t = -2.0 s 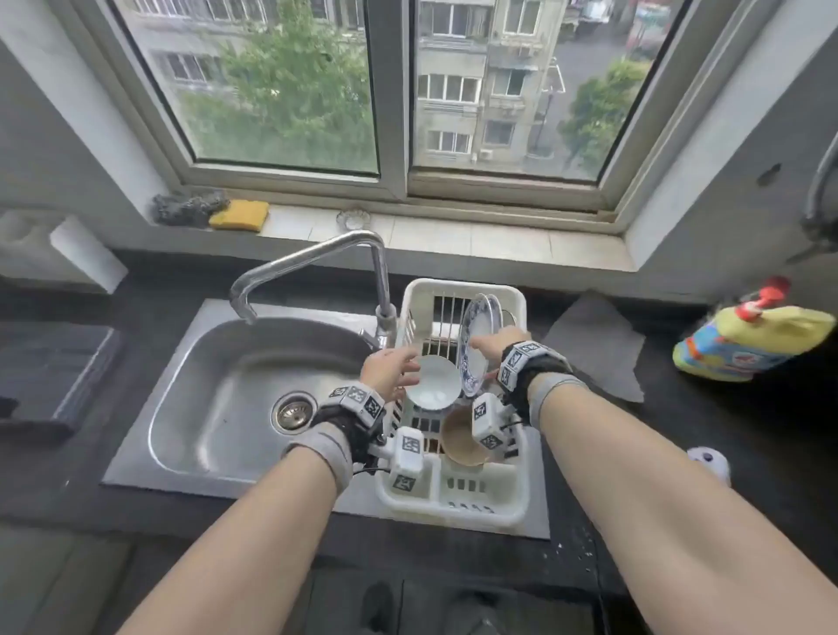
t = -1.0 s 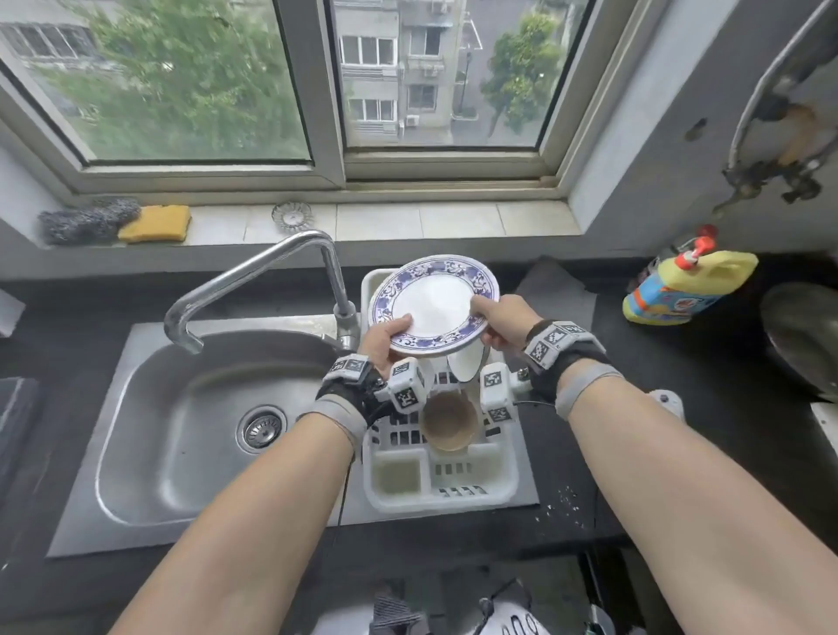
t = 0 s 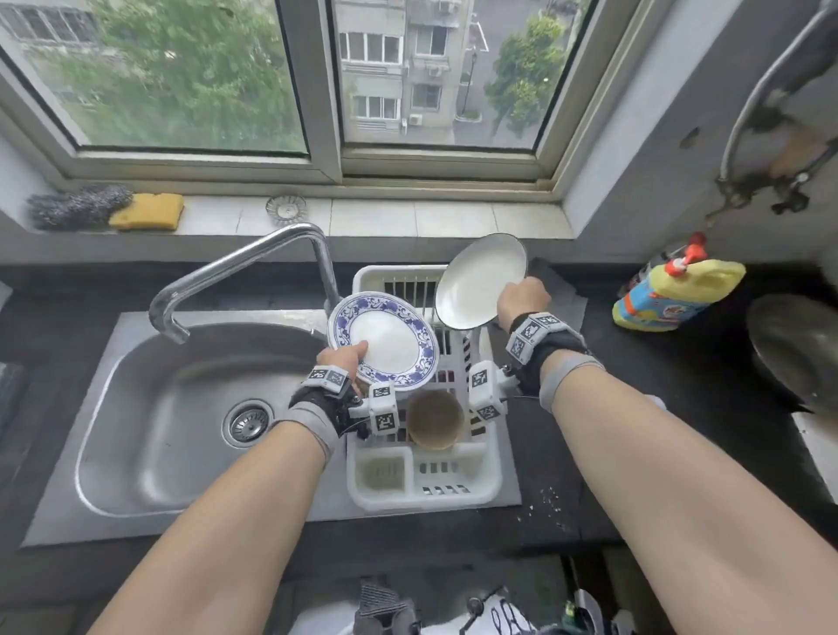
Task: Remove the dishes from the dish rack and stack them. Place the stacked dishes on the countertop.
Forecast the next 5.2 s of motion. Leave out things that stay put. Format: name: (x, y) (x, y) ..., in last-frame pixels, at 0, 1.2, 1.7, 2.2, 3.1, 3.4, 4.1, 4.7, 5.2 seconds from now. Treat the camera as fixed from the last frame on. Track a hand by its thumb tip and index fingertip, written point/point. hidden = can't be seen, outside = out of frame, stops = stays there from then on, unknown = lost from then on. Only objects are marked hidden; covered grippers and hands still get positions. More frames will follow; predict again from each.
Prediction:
blue-patterned plate: (382, 342) (323, 389) (314, 379) (313, 371) (347, 363) (346, 365) (366, 368) (496, 507) outside
cream plate with dark rim: (481, 280) (318, 368) (321, 381) (318, 372) (346, 364) (347, 364) (365, 370) (503, 522) outside
small white bowl: (396, 380) (396, 380) (395, 371) (421, 315) (354, 352) (356, 353) (376, 361) (524, 549) outside
small brown bowl: (436, 419) (436, 419) (436, 419) (436, 419) (436, 419) (431, 418) (431, 324) (520, 503) outside
left hand: (366, 347)/(350, 358) (307, 404)/(305, 404) (297, 402)/(306, 391) (294, 384)/(306, 384) (319, 376)/(333, 374) (321, 378)/(338, 374) (343, 381)/(346, 392) (457, 509)/(455, 533) outside
right hand: (516, 289)/(516, 294) (335, 349)/(367, 336) (414, 377)/(418, 384) (444, 334)/(446, 340) (445, 361)/(450, 358) (449, 407)/(453, 411) (456, 338)/(451, 344) (556, 488)/(564, 454) outside

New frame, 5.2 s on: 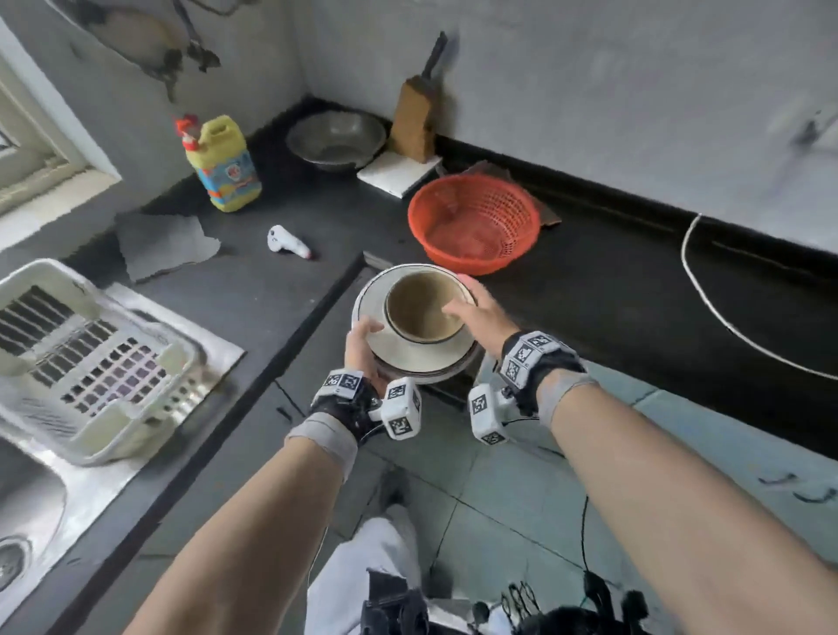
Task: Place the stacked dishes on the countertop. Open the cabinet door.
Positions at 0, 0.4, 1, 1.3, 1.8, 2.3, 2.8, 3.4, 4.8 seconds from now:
blue-patterned plate: (416, 326) (656, 347) (774, 389) (806, 395) outside (827, 388) stops
cream plate with dark rim: (416, 321) (657, 345) (778, 386) (809, 391) outside (828, 387) (837, 386) stops
small white bowl: (427, 310) hidden hidden hidden hidden hidden hidden hidden outside
small brown bowl: (428, 305) (698, 339) (819, 383) outside outside outside outside stops
pale blue cabinet door, right-hinged: (792, 504) (792, 504) (792, 504) (792, 504) (792, 504) (792, 504) (792, 504) outside outside
left hand: (386, 329)/(396, 341) (636, 334)/(635, 351) (761, 355)/(739, 365) (794, 364)/(791, 372) outside/(822, 390) (836, 366)/(771, 381) (837, 416)/outside (815, 471)/(799, 477) outside
right hand: (441, 305)/(453, 278) (695, 348)/(709, 329) (811, 402)/(836, 390) (833, 404)/outside outside outside outside outside outside

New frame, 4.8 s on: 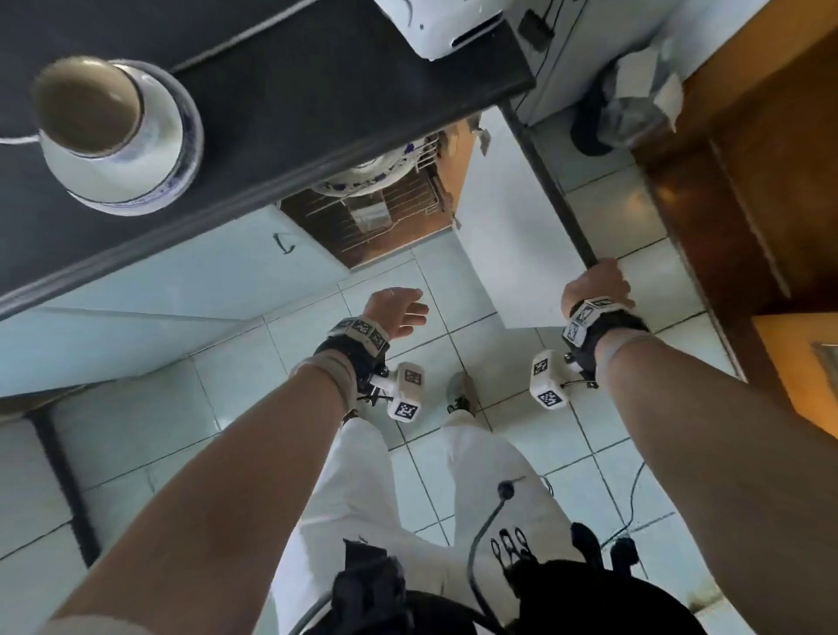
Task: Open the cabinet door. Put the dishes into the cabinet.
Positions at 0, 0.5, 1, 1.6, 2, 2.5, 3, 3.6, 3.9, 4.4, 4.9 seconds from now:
blue-patterned plate: (126, 140) (126, 140) (126, 140) (126, 140) (126, 140) (126, 140) (126, 140) (132, 147) (122, 160) (181, 353) (249, 338)
cream plate with dark rim: (114, 134) (114, 134) (114, 134) (114, 134) (114, 134) (114, 134) (114, 134) (120, 141) (110, 156) (173, 356) (246, 341)
small brown bowl: (88, 106) (88, 106) (88, 106) (88, 106) (88, 106) (88, 106) (88, 106) (119, 118) (115, 135) (169, 335) (253, 332)
pale blue cabinet door, right-hinged: (513, 229) (545, 201) stops
pale blue cabinet door, left-hinged: (216, 272) (216, 272) (222, 281) (171, 355) (153, 375) (117, 357) (135, 404) stops
left hand: (419, 296)/(423, 300) (238, 258)/(244, 259) (204, 265)/(213, 276) (203, 414)/(160, 402) (102, 492)/(99, 466) (54, 402)/(48, 384) (17, 191)/(17, 207) (63, 116)/(67, 169) (66, 148)/(46, 188) (132, 358)/(124, 386) (232, 347)/(205, 367)
right hand: (588, 282)/(601, 272) (304, 232)/(317, 205) (299, 247)/(290, 227) (297, 360)/(276, 358) (222, 403)/(212, 395) (167, 341)/(164, 328) (121, 118)/(178, 126) (136, 129)/(201, 113) (135, 152)/(196, 119) (180, 337)/(245, 295) (254, 335)/(298, 313)

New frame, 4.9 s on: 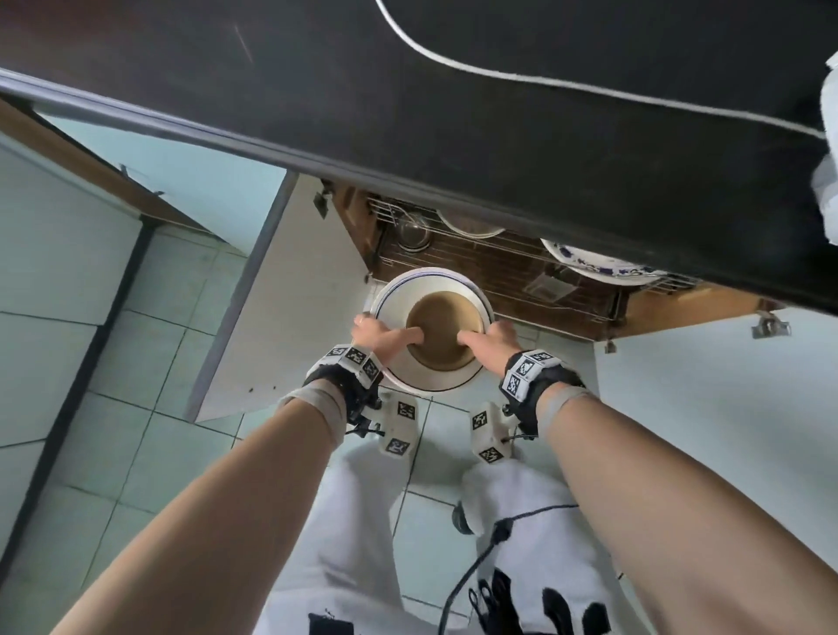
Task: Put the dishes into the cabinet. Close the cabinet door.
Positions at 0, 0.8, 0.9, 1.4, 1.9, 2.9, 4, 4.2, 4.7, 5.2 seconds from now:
blue-patterned plate: (431, 330) (441, 281) (438, 283) (446, 273) (477, 234) (476, 195) hidden hidden hidden hidden
cream plate with dark rim: (431, 333) (441, 280) (438, 283) (447, 271) (478, 231) (477, 189) hidden hidden hidden hidden
small white bowl: hidden hidden hidden (458, 272) (487, 232) (482, 196) hidden hidden hidden hidden
small brown bowl: (444, 330) (447, 275) (445, 277) (456, 258) (489, 216) (485, 180) hidden hidden hidden hidden
left hand: (429, 334)/(374, 324) (439, 281)/(395, 267) (437, 281)/(391, 270) (450, 264)/(409, 261) (474, 219)/(434, 214) (474, 183)/(430, 167) (468, 244)/(444, 248) (444, 252)/(425, 250) outside outside
right hand: (449, 336)/(480, 339) (459, 280)/(478, 275) (456, 281)/(474, 274) (467, 267)/(471, 264) (497, 225)/(491, 227) (488, 191)/(505, 185) (487, 262)/(502, 259) (477, 277)/(481, 280) (133, 348)/(132, 379) (88, 377)/(98, 359)

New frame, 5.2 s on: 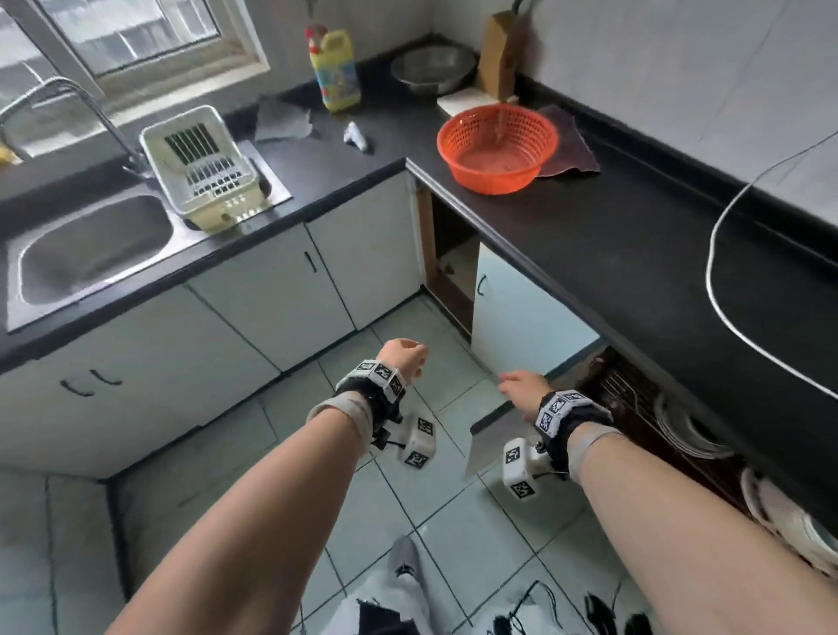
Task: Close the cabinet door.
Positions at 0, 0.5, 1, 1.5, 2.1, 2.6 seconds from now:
pale blue cabinet door, left-hinged: (530, 412) (537, 396) (562, 416) (624, 429) (679, 436) (724, 466)
left hand: (425, 352)/(432, 356) (479, 398)/(480, 397) (532, 446)/(535, 462) (637, 427)/(625, 431) (752, 472)/(720, 473) outside/(800, 594)
right hand: (501, 387)/(495, 379) (526, 387)/(527, 372) (561, 422)/(555, 406) (658, 486)/(664, 482) (808, 566)/(837, 580) outside

